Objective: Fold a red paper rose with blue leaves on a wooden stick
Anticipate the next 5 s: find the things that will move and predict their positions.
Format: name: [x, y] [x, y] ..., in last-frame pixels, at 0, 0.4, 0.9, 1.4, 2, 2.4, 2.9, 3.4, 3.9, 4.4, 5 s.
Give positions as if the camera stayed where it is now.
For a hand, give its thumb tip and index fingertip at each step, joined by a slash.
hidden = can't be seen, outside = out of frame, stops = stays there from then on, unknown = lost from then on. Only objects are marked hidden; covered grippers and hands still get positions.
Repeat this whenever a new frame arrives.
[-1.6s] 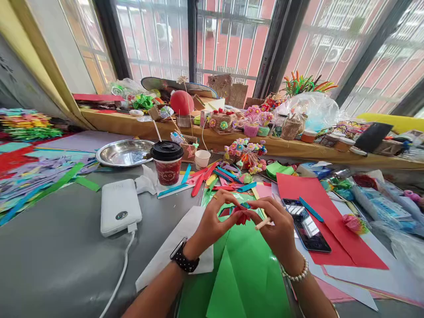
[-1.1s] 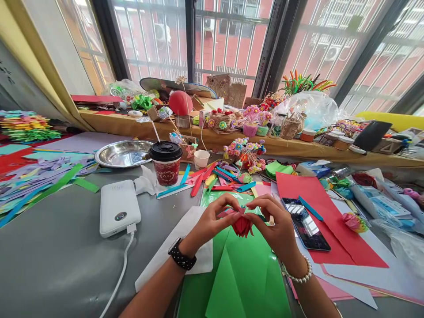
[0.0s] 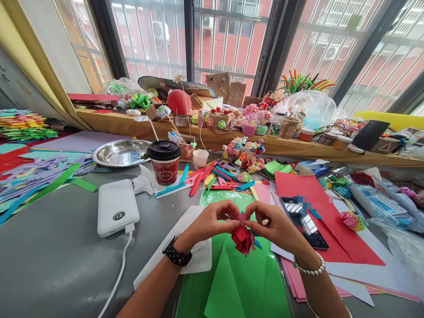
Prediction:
red paper rose with blue leaves: [243, 237] [240, 231] [236, 222] [238, 211] [236, 209] [237, 210] [237, 208] [236, 207] [236, 210] [234, 212] [242, 219]
thin wooden stick: [265, 222] [260, 220] [253, 227] [264, 224] [258, 220] [262, 215] [273, 213] [266, 218] [260, 221] [261, 217] [268, 217]
left hand: [243, 224]/[241, 221] [241, 219]/[236, 219] [234, 211]/[232, 213] [241, 217]/[237, 195] [244, 217]/[237, 203] [241, 212]/[235, 201] [237, 206]/[235, 193] [242, 219]/[237, 195] [241, 211]/[237, 196] [240, 208]/[236, 195] [229, 195]/[237, 209]
right hand: [244, 223]/[246, 221] [242, 220]/[244, 219] [243, 213]/[241, 217] [251, 207]/[246, 207] [247, 208]/[239, 205] [246, 209]/[241, 194] [252, 205]/[248, 203] [249, 207]/[245, 205] [248, 208]/[243, 206] [243, 214]/[236, 204] [248, 207]/[243, 206]

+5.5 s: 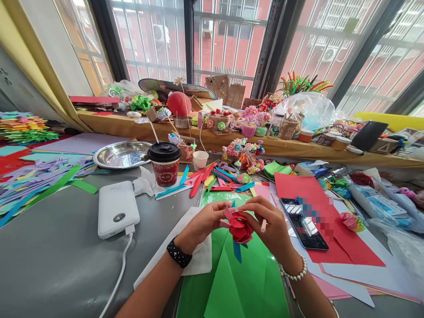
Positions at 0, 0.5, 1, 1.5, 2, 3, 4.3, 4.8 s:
red paper rose with blue leaves: [240, 226] [234, 226] [235, 212] [241, 200] [241, 192] [233, 200] [237, 199] [238, 200]
thin wooden stick: [264, 224] [264, 232] [263, 211] [262, 217] [261, 223] [259, 220] [263, 219] [256, 221]
left hand: [239, 214]/[232, 213] [235, 206]/[230, 209] [232, 207]/[233, 205] [237, 209]/[236, 206] [235, 205]/[230, 195] [241, 215]/[218, 179] [240, 213]/[230, 186] [243, 216]/[236, 193]
right hand: [243, 212]/[238, 210] [242, 217]/[237, 217] [247, 208]/[246, 212] [245, 207]/[246, 212] [247, 208]/[244, 205] [243, 210]/[240, 211] stops

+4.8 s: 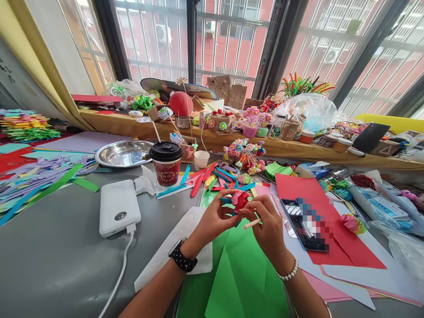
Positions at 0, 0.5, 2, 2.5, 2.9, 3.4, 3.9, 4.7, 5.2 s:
thin wooden stick: [258, 222] [258, 220] [276, 198] [264, 214] [269, 217] [267, 217] [267, 217] [279, 219] [281, 223]
left hand: [244, 216]/[237, 193] [244, 217]/[238, 194] [241, 211]/[230, 187] [238, 211]/[232, 190] [241, 213]/[235, 193] [239, 210]/[234, 188] [242, 212]/[236, 190] [236, 209]/[239, 208] [237, 210]/[243, 210]
right hand: [246, 208]/[243, 210] [247, 207]/[246, 210] [276, 204]/[265, 208] [250, 211]/[249, 212] [247, 211]/[247, 210] [244, 211]/[245, 207] [245, 211]/[246, 210] [243, 211]/[242, 213] [242, 210]/[244, 217]

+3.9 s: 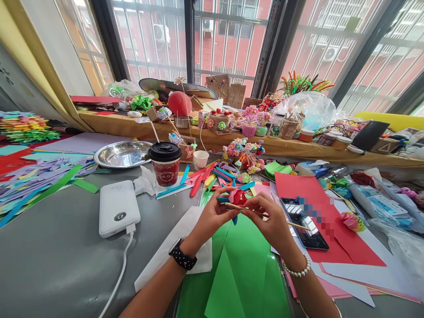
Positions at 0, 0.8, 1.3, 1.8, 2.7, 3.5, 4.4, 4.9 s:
thin wooden stick: [266, 216] [278, 218] [280, 221] [281, 222] [257, 215] [261, 216] stops
left hand: [241, 211]/[235, 189] [235, 209]/[238, 207] [237, 209]/[242, 210] [238, 211]/[242, 203] [227, 197]/[235, 198] [226, 196]/[236, 197] [226, 196]/[240, 192] [227, 197]/[239, 192]
right hand: [244, 210]/[245, 209] [242, 210]/[241, 212] [241, 209]/[244, 216] [242, 207]/[244, 213] [237, 213]/[237, 214] [236, 213]/[245, 214] [237, 213]/[246, 219] [235, 216]/[246, 218]

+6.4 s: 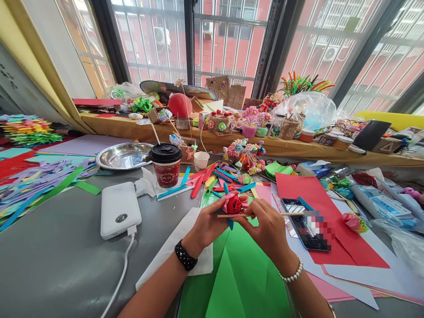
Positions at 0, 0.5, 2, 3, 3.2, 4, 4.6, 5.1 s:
red paper rose with blue leaves: [233, 205] [231, 204] [227, 197] [226, 198] [226, 198] [226, 198] [244, 216] [241, 213]
thin wooden stick: [260, 215] [264, 214] [258, 220] [260, 220] [260, 220] [259, 220] [258, 219] [255, 224]
left hand: [227, 197]/[240, 193] [225, 195]/[238, 191] [233, 211]/[228, 187] [234, 209]/[227, 191] [233, 208]/[226, 192] [234, 207]/[228, 187] [237, 210]/[236, 204] [241, 216]/[242, 212]
right hand: [235, 216]/[248, 219] [241, 214]/[249, 211] [246, 211]/[248, 216] [242, 212]/[246, 217] [243, 213]/[245, 217] [243, 212]/[246, 218] [250, 207]/[253, 218] [241, 213]/[242, 220]

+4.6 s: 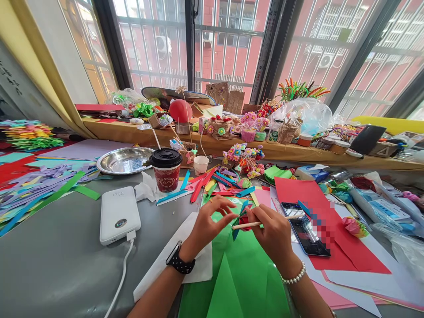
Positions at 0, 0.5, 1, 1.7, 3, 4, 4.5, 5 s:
red paper rose with blue leaves: [244, 221] [241, 218] [239, 216] [237, 217] [236, 223] [237, 238] [236, 245] [238, 246]
left hand: [236, 215]/[235, 208] [241, 220]/[242, 217] [235, 213]/[238, 210] [235, 215]/[237, 212] [237, 218]/[239, 217] [239, 229]/[238, 225] stops
right hand: [249, 211]/[252, 222] [240, 218]/[242, 225] [245, 213]/[246, 209] [245, 216]/[246, 215] [244, 219]/[244, 222] [244, 227]/[242, 227] stops

